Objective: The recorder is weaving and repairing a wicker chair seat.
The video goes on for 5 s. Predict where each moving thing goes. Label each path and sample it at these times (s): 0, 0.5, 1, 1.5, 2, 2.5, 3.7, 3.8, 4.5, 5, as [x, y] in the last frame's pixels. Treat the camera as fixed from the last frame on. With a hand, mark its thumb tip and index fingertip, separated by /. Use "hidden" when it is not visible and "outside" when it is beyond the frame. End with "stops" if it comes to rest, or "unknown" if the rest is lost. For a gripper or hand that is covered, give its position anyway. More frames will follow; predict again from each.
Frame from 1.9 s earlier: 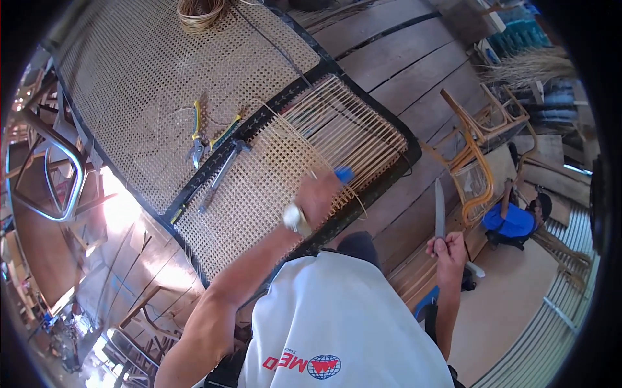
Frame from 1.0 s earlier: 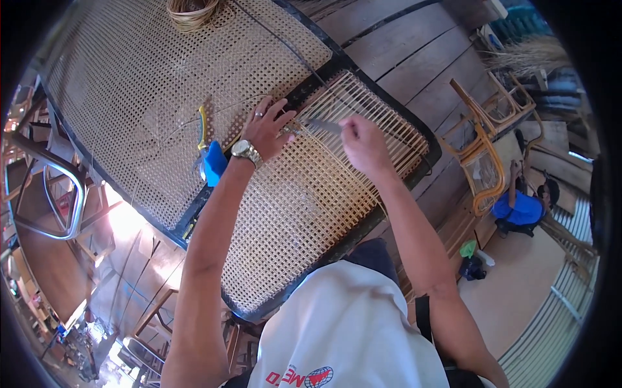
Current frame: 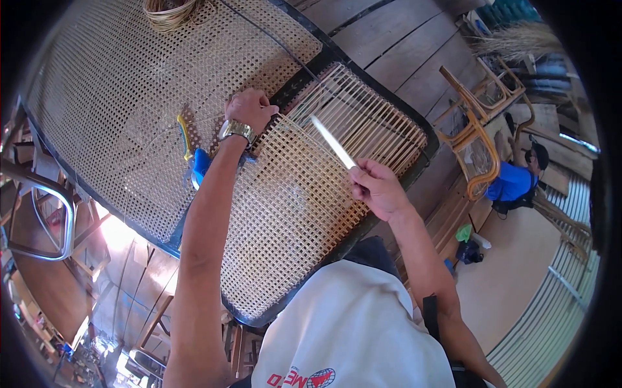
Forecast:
steel knife: [335, 145] [345, 144] [351, 153] [356, 161] [349, 154] [349, 145] [353, 109] [326, 137] [334, 113] [362, 121]
right hand: [353, 171]/[350, 168] [365, 145]/[361, 147] [373, 155]/[367, 152] [378, 166]/[373, 162] [367, 158]/[365, 157] [364, 144]/[363, 143] [369, 114]/[365, 116] [345, 140]/[341, 142] [353, 114]/[350, 118] [370, 131]/[367, 135]

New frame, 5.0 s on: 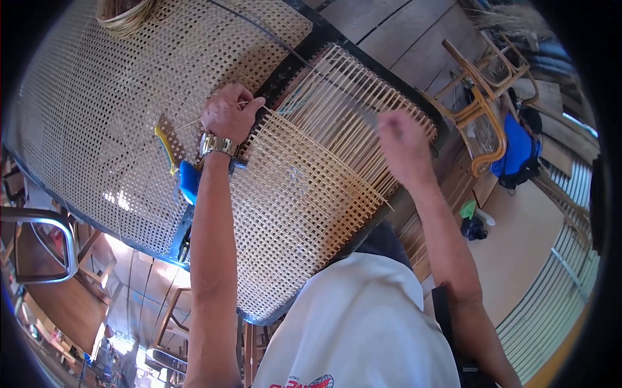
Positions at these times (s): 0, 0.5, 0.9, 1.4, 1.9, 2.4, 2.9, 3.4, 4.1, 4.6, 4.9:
steel knife: [364, 114] [382, 141] [392, 142] [403, 151] [377, 168] [387, 168] [397, 174] [399, 192] [408, 180] [415, 165] [415, 180]
right hand: [374, 127]/[371, 130] [407, 142]/[403, 139] [404, 159]/[401, 160] [424, 161]/[419, 160] [402, 170]/[398, 170] [415, 173]/[410, 175] [417, 186]/[412, 185] [428, 192]/[425, 190] [427, 186]/[424, 183] [430, 185]/[426, 185] [444, 183]/[440, 182]

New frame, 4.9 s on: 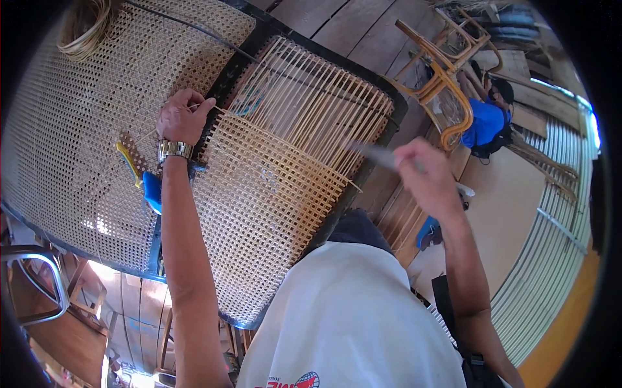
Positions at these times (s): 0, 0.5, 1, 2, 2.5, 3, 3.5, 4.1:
steel knife: [377, 154] [418, 135] [330, 142] [342, 106] [313, 144] [331, 103] [312, 113] [286, 90]
long thin cane strand: [286, 144] [283, 144] [280, 142] [278, 138] [273, 139] [271, 138] stops
right hand: [407, 152]/[404, 152] [441, 155]/[437, 148] [357, 153]/[350, 151] [361, 116]/[356, 113] [339, 139]/[333, 139] [351, 116]/[346, 112] [337, 118]/[331, 115] [305, 102]/[302, 102]

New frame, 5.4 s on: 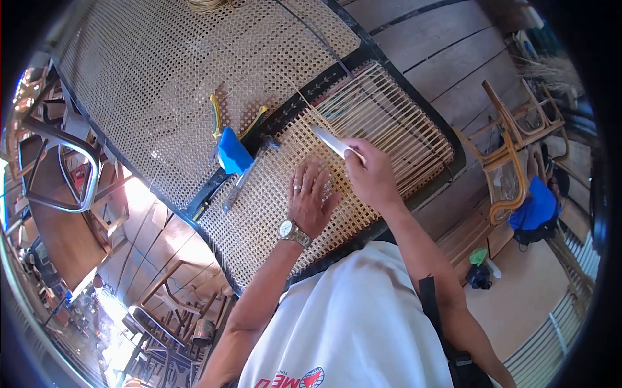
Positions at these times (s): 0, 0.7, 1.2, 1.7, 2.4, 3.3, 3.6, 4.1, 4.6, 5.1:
steel knife: [332, 143] [341, 149] [347, 146] [346, 149] [325, 135] [324, 134] [353, 127] [363, 110] [359, 118] [373, 143]
long thin cane strand: [335, 139] [335, 139] [335, 139] [335, 139] [335, 139] [335, 139] [335, 139] [335, 139] [349, 146] [348, 148]
left hand: [335, 196]/[325, 169] [321, 192]/[313, 169] [321, 219]/[312, 199] unknown
right hand: [348, 152]/[345, 144] [359, 159]/[355, 150] [365, 150]/[359, 144] [363, 155]/[357, 148] [342, 144]/[339, 136] [342, 141]/[340, 136] [373, 132]/[368, 125] [376, 119]/[372, 118] [372, 128]/[369, 126] [389, 150]/[386, 145]

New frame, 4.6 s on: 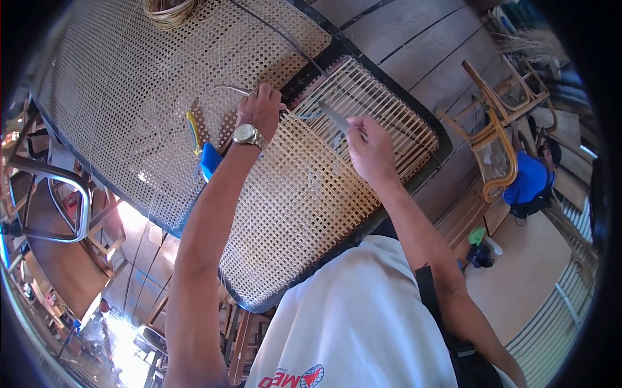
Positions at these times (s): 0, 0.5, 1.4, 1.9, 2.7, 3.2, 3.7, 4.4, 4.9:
steel knife: [336, 117] [353, 142] [345, 155] [361, 124] [359, 141] [366, 138] [355, 152] [352, 151] [359, 166]
left hand: [284, 107]/[275, 99] [303, 151]/[292, 129] [364, 238]/[345, 193] unknown
right hand: [350, 126]/[347, 124] [370, 147]/[367, 142] [367, 149]/[363, 144] [377, 128]/[374, 126] [379, 147]/[375, 143] [391, 146]/[387, 142] [381, 156]/[377, 153] [375, 156]/[369, 154] [378, 168]/[373, 165]

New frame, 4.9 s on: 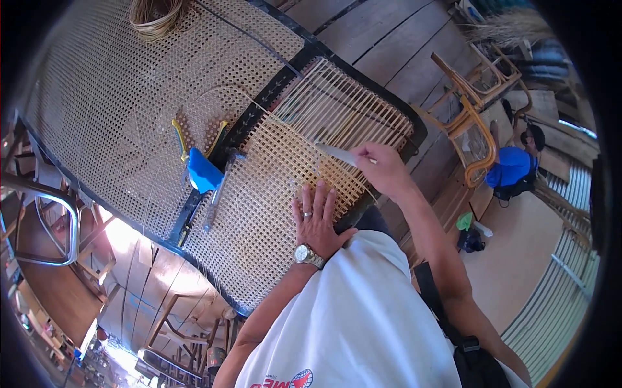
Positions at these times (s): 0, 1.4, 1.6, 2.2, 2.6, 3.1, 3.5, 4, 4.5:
steel knife: [339, 154] [224, 209] stops
long thin cane strand: [313, 145] [388, 212] [388, 205] [379, 111] [395, 101] [347, 98] [350, 86] [292, 127] [292, 143]
left hand: [355, 231]/[331, 190] [377, 199]/[379, 195] [390, 202]/[392, 197] [465, 205]/[462, 181] [453, 171]/[393, 94] [353, 166]/[341, 166] [348, 169]/[341, 163] [339, 166]/[338, 163] [336, 171]/[334, 165]
right hand: [358, 156]/[353, 154] [437, 271]/[433, 272] [427, 261]/[426, 258] [367, 179]/[369, 179] [359, 169]/[362, 167] [357, 172]/[359, 169] [360, 169]/[363, 164] [362, 191]/[364, 185] [361, 194]/[362, 188]

